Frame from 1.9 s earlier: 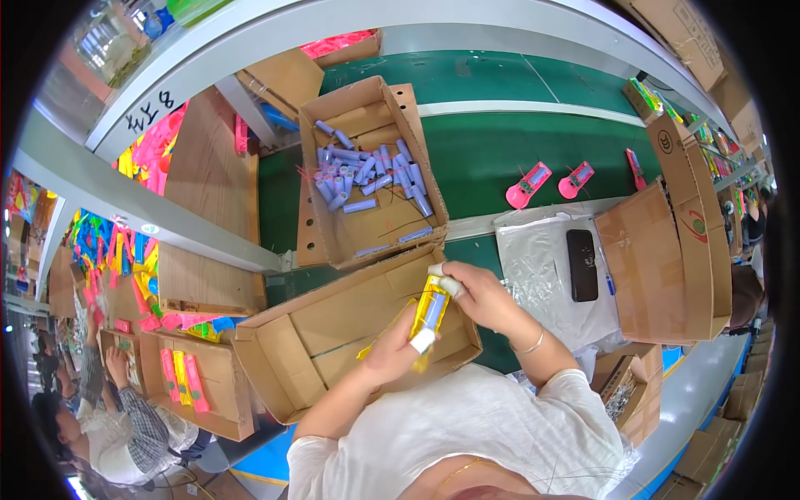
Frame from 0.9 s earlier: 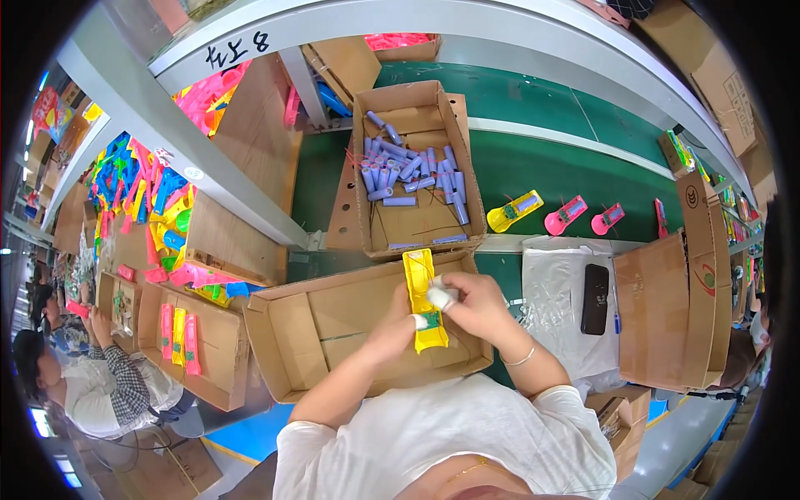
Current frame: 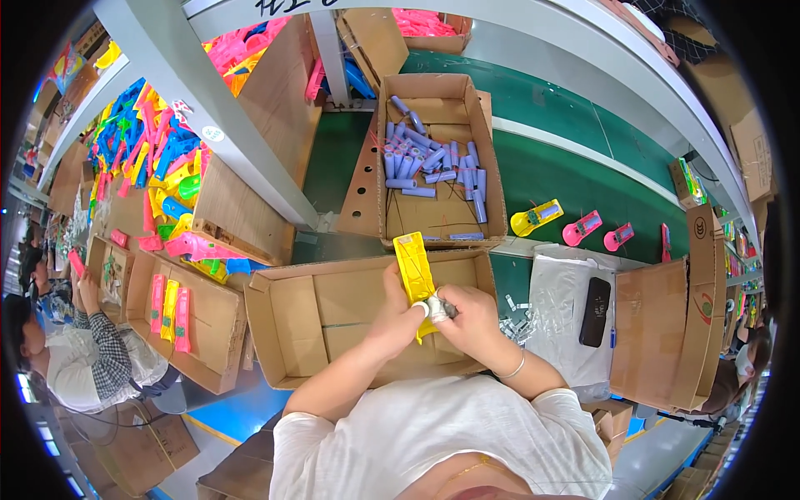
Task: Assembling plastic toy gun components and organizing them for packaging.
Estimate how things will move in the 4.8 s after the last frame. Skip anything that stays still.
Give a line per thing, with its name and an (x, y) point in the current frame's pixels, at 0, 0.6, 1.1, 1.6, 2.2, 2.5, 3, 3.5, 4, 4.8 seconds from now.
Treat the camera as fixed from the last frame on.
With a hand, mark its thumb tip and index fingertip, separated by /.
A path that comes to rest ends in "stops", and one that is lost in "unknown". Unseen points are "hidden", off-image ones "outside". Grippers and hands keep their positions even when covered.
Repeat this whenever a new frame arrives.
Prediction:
yellow plastic casing: (416, 282) (420, 291) (430, 294) (434, 295) (435, 295) (432, 294) (429, 294) (426, 301) (452, 318) (454, 321)
purple cylindrical battery: (400, 184) (400, 184) (400, 184) (396, 189) (433, 218) (438, 267) (434, 278) (431, 284) (458, 313) (460, 316)
left hand: (421, 310)/(407, 262) (425, 300)/(410, 263) (431, 309)/(422, 267) (435, 315)/(428, 269) (437, 311)/(429, 268) (438, 308)/(421, 265) (438, 310)/(426, 270) (432, 305)/(432, 279) (453, 329)/(454, 298) (450, 336)/(453, 303)
right hand: (432, 313)/(438, 303) (438, 319)/(440, 310) (411, 186)/(420, 172) (397, 195)/(404, 171) (446, 236)/(458, 198) (453, 297)/(459, 277) (449, 315)/(452, 303) (510, 300)/(516, 293) (495, 296)/(501, 283) (477, 299)/(485, 284)

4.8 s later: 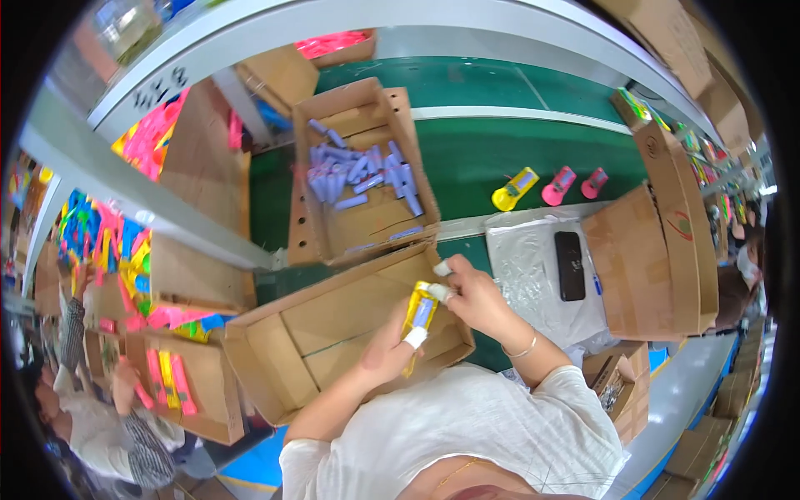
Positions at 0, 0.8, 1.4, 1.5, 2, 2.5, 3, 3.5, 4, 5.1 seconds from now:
yellow plastic casing: (420, 319) (390, 329) (395, 330) (399, 331) (490, 177) (474, 172) (507, 179) stops
purple cylindrical battery: (424, 312) (383, 311) (388, 316) (391, 318) (504, 169) stops
white plastic bag of clips: hidden hidden hidden hidden hidden hidden (521, 385) (554, 376) (538, 366) (525, 361)
left hand: (419, 334)/(414, 302) (388, 318)/(386, 307) (391, 324)/(386, 308) (396, 327)/(389, 309) (384, 383)/(416, 316) unknown
right hand: (433, 292)/(438, 274) (411, 315)/(410, 301) (414, 300)/(410, 287) (418, 297)/(413, 283) (520, 165)/(514, 150) (487, 161)/(490, 137) (565, 281)/(583, 263) (565, 384)/(580, 383) (523, 376)/(532, 375) (499, 353)/(507, 351)

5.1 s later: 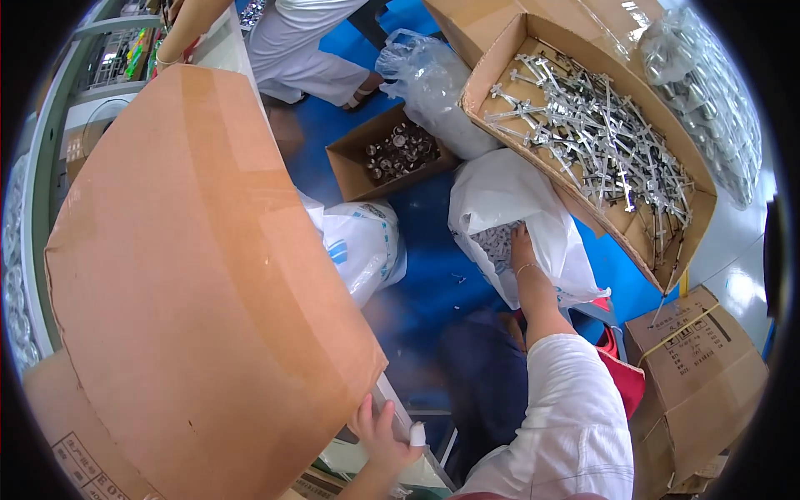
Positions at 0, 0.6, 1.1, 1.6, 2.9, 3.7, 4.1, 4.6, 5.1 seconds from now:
handful of small white plastic clips: hidden hidden (512, 245) (500, 239) (426, 358) hidden hidden (361, 434) (365, 465)
left hand: (416, 425)/(386, 404) (417, 421)/(387, 399) (415, 415)/(386, 392) (412, 416)/(384, 391) (482, 489)/(481, 487) unknown
right hand: (506, 250)/(504, 232) (511, 261)/(510, 255) (511, 251)/(511, 249) (491, 235)/(490, 232) (418, 380)/(402, 361) (388, 448)/(354, 453) (384, 454)/(354, 456) (363, 434)/(336, 427) outside

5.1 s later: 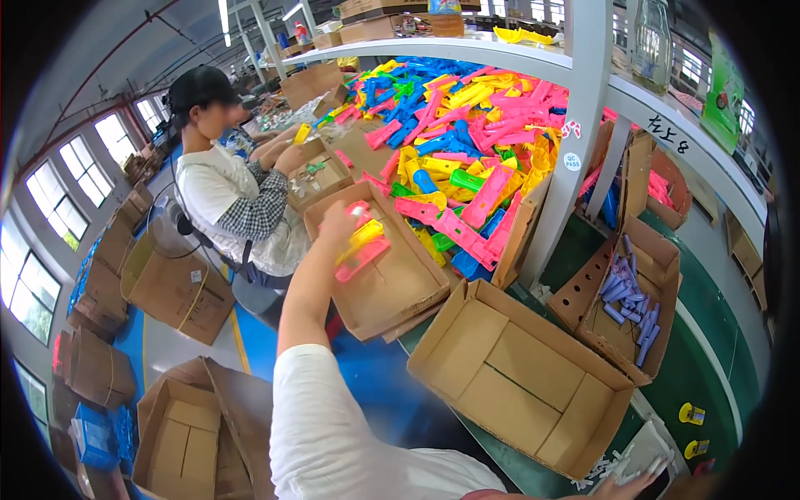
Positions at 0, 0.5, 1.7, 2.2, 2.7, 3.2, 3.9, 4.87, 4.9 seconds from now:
pink plastic casing: (356, 210) (349, 219) (508, 342) (549, 375) (571, 381) (590, 381) (573, 376) (567, 381) (566, 381)
pink plastic casing: (348, 234) (348, 234) (512, 352) (538, 402) (528, 429) stops
yellow plastic casing: (361, 239) (361, 239) (528, 369) (546, 419) (543, 442) stops
pink plastic casing: (362, 259) (362, 259) hidden (567, 408) (576, 428) stops
left hand: (358, 211)/(348, 206) (355, 229)/(336, 228) (489, 372)/(490, 336) (524, 384)/(522, 371) (556, 365)/(559, 355) (573, 399)/(580, 373) (564, 390)/(572, 364) (569, 385)/(566, 367) (569, 385)/(565, 367)
right hand: (630, 458)/(658, 453) (405, 311)/(395, 306) (491, 384)/(532, 348) (548, 419)/(571, 404) (545, 432)/(576, 417) (569, 436)/(581, 417) (569, 393)/(574, 395) (560, 403)/(574, 405) (560, 403)/(574, 406)

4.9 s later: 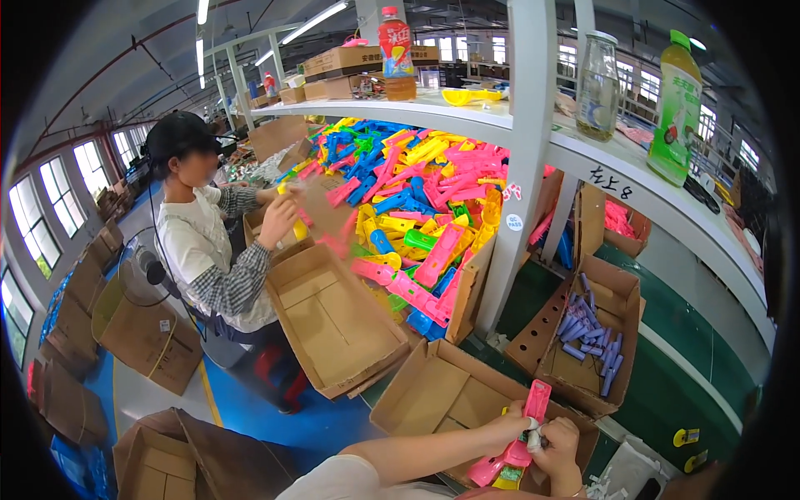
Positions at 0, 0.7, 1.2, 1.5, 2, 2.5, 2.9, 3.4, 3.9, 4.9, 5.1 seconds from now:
pink plastic casing: (530, 419) (539, 420) (544, 429) (541, 430) (547, 432) (557, 462) (549, 467) (557, 463) (582, 463) (646, 403) (660, 407)
pink plastic casing: (488, 469) (488, 469) (488, 469) (488, 469) (488, 469) (488, 469) (488, 469) (488, 469) (488, 469) (488, 469) (513, 444)
purple cylindrical battery: hidden hidden hidden (592, 331) (610, 364) (585, 447) (573, 456) (569, 458) (589, 458) (653, 400) (667, 403)
left hand: (536, 422)/(532, 406) (527, 431)/(521, 408) (527, 441)/(531, 413) (526, 441)/(528, 411) (526, 450)/(540, 416) (524, 485)/(540, 449) (519, 472)/(522, 447) (531, 474)/(541, 459) (546, 478)/(555, 456) (490, 469)/(501, 429) (480, 465)/(490, 423)
right hand: (528, 439)/(542, 440) (590, 361)/(596, 352) (574, 342)/(576, 336) (576, 343)/(574, 339) (599, 378)/(615, 362) (539, 489)/(553, 474) (529, 489)/(538, 481) (600, 480)/(605, 476) (574, 465)/(580, 458) (653, 408)/(662, 400) (633, 472)/(663, 458)

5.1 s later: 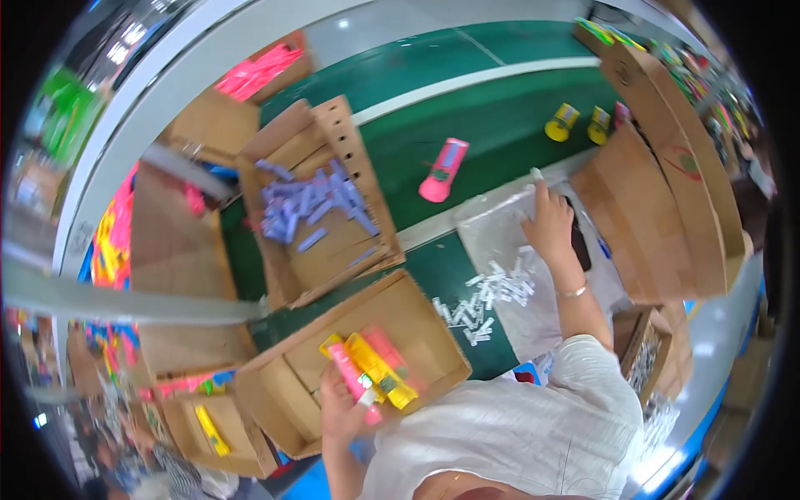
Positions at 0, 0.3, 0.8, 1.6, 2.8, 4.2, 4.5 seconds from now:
pink plastic casing: (354, 380) (331, 378) (355, 371) (354, 362) (339, 374) (360, 375) (377, 374)
purple cylindrical battery: hidden hidden hidden hidden (294, 229) (357, 358) (383, 356)
left hand: (375, 394)/(340, 361) (334, 390)/(309, 356) (363, 383)/(339, 343) (350, 359)/(341, 328) (367, 373)/(335, 345) (364, 371)/(357, 346) (389, 373)/(378, 346)
right hand: (522, 216)/(537, 178) (559, 248)/(593, 217) (516, 256)/(537, 223) (379, 384)/(373, 369) (296, 234)/(294, 219) (488, 278)/(483, 270) (473, 259)/(471, 252)

